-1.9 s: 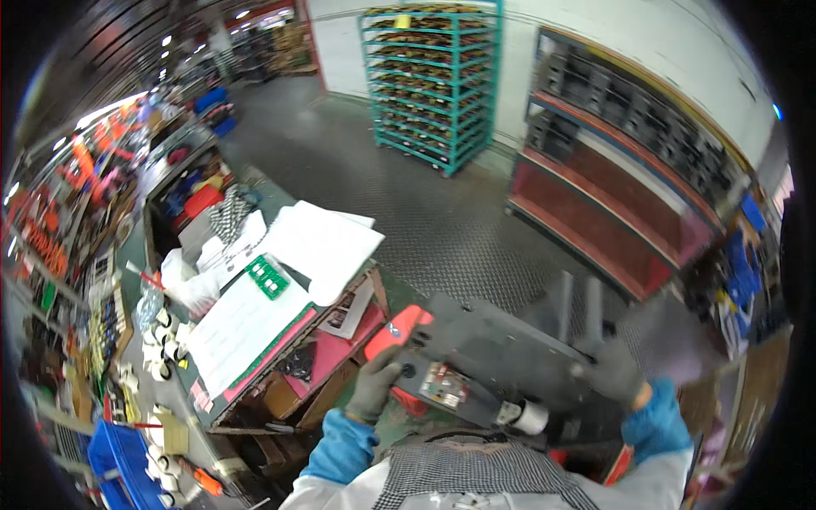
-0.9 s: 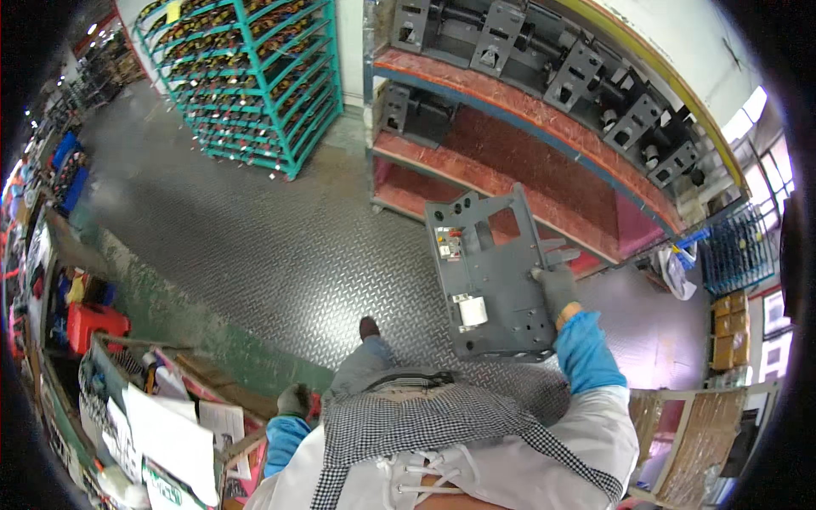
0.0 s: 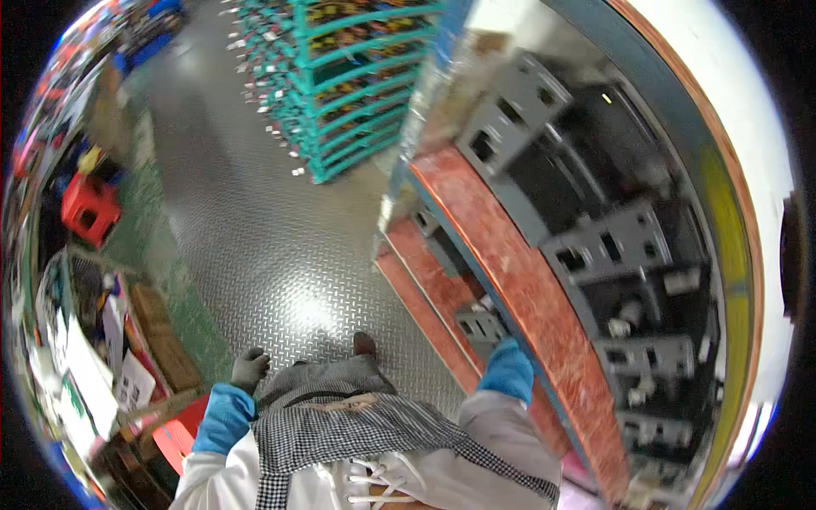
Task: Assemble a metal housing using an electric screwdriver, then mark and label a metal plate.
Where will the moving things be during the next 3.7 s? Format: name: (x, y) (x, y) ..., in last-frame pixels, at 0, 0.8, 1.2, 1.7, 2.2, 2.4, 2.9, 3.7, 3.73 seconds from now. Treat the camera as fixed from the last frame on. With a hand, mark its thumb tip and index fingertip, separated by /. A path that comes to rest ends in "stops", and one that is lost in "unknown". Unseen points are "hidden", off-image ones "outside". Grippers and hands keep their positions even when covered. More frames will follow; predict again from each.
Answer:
dark gray metal housing: (485, 326) (481, 291) hidden hidden hidden hidden hidden hidden hidden
left hand: (264, 358)/(264, 356) (280, 394)/(275, 390) (252, 480)/(254, 476) outside outside outside unknown
right hand: (533, 307)/(542, 303) (480, 267)/(493, 263) (229, 314)/(229, 293) (165, 495)/(161, 490) outside outside outside unknown

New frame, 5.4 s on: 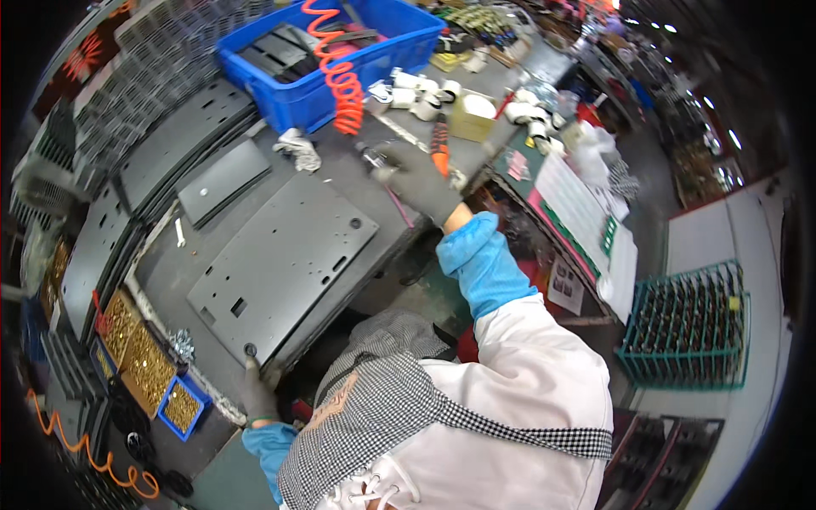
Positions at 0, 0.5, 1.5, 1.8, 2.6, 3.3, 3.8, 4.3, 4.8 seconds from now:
red-handled brush: (506, 101) (506, 101) (500, 126) (493, 137) (312, 262) (301, 264) (295, 271) (308, 263) (292, 269)
left hand: (246, 358)/(255, 356) (230, 361)/(222, 360) (223, 362)/(216, 352) (223, 361)/(215, 354) (245, 334)/(236, 332) stops
right hand: (379, 176)/(377, 153) (487, 124)/(501, 111) (488, 119)/(490, 110) (484, 130)/(489, 119) (291, 285)/(300, 277) (288, 282)/(295, 277) (279, 296)/(286, 289) (294, 281)/(299, 275) (277, 296)/(283, 287)

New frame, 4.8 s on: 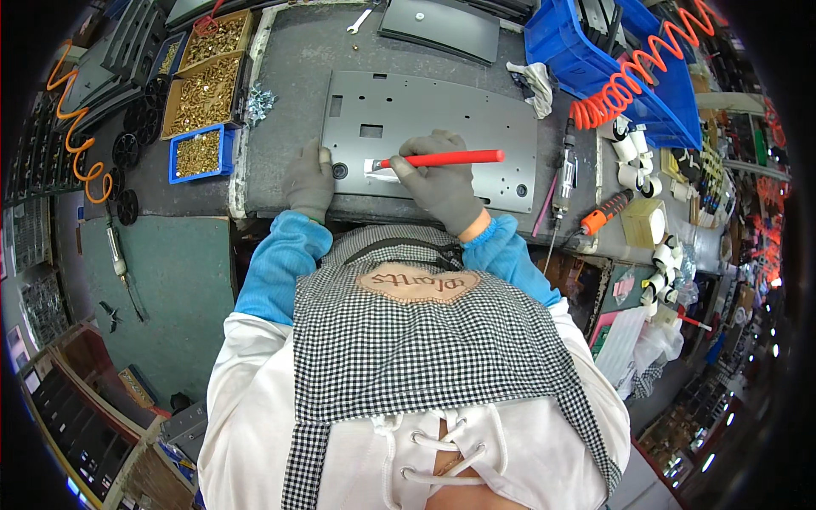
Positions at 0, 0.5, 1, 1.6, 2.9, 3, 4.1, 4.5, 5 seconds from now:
red-handled brush: (436, 159) (477, 161) (470, 160) (463, 176) (683, 249) (673, 248) stops
left hand: (324, 151)/(317, 143) (323, 152)/(317, 144) (323, 150)/(316, 141) (320, 152)/(312, 142) (291, 140)/(276, 135) (288, 139)/(271, 137) (281, 135)/(265, 133) stops
right hand: (397, 163)/(409, 161) (439, 159)/(447, 162) (433, 161)/(438, 165) (424, 175)/(431, 175) (670, 252)/(670, 242) (657, 258)/(655, 249) (609, 286)/(615, 283) (610, 287)/(610, 289) (610, 288)/(612, 289)

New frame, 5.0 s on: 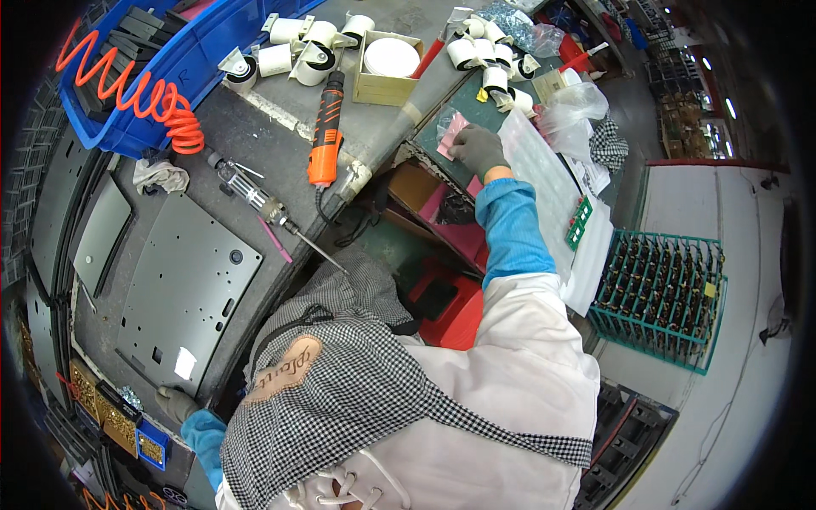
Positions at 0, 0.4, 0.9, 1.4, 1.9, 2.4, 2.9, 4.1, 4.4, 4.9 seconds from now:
pink paper label: (455, 131) (458, 131) (457, 130) (460, 136) (226, 337) (185, 380) (188, 368) (191, 355) (188, 357) (184, 361)
left hand: (158, 385)/(156, 390) (157, 384)/(156, 388) (158, 385)/(156, 388) (150, 386)/(144, 391) (188, 383)/(186, 306) (187, 390)/(183, 370) (189, 377)/(174, 368) (185, 364)/(158, 360) (186, 368)/(160, 362) (216, 371)/(188, 357)
right hand: (453, 151)/(458, 146) (455, 152)/(459, 147) (453, 147)/(458, 142) (474, 145)/(472, 139) (252, 333)/(224, 321) (191, 375)/(192, 361) (193, 361)/(197, 347) (220, 312)/(222, 294) (223, 309)/(226, 290) (227, 279)/(229, 261)

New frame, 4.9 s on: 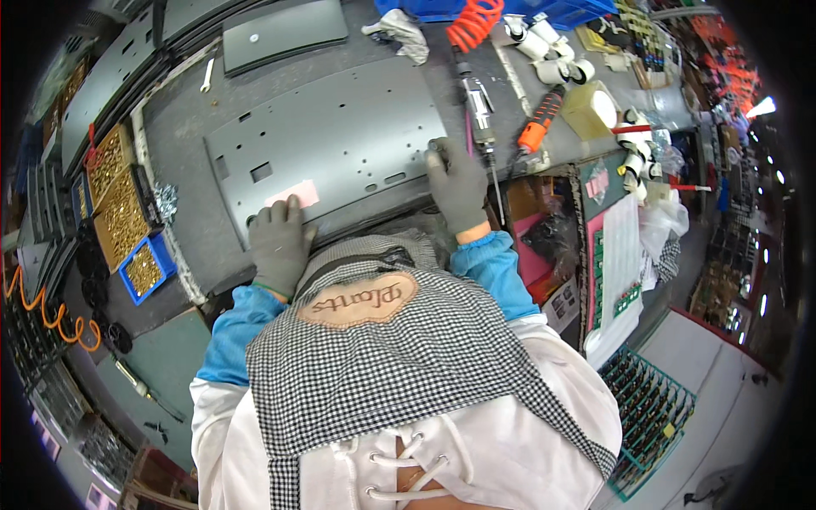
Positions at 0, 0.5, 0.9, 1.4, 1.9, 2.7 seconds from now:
slim pink craft knife: (468, 133) (468, 133) (468, 133) (475, 132) (389, 157) (336, 186)
right hand: (430, 155)/(438, 144) (470, 114)/(493, 98) (478, 109)/(498, 95) (465, 128)/(474, 103) (382, 158)/(366, 127) (308, 189)/(311, 179)

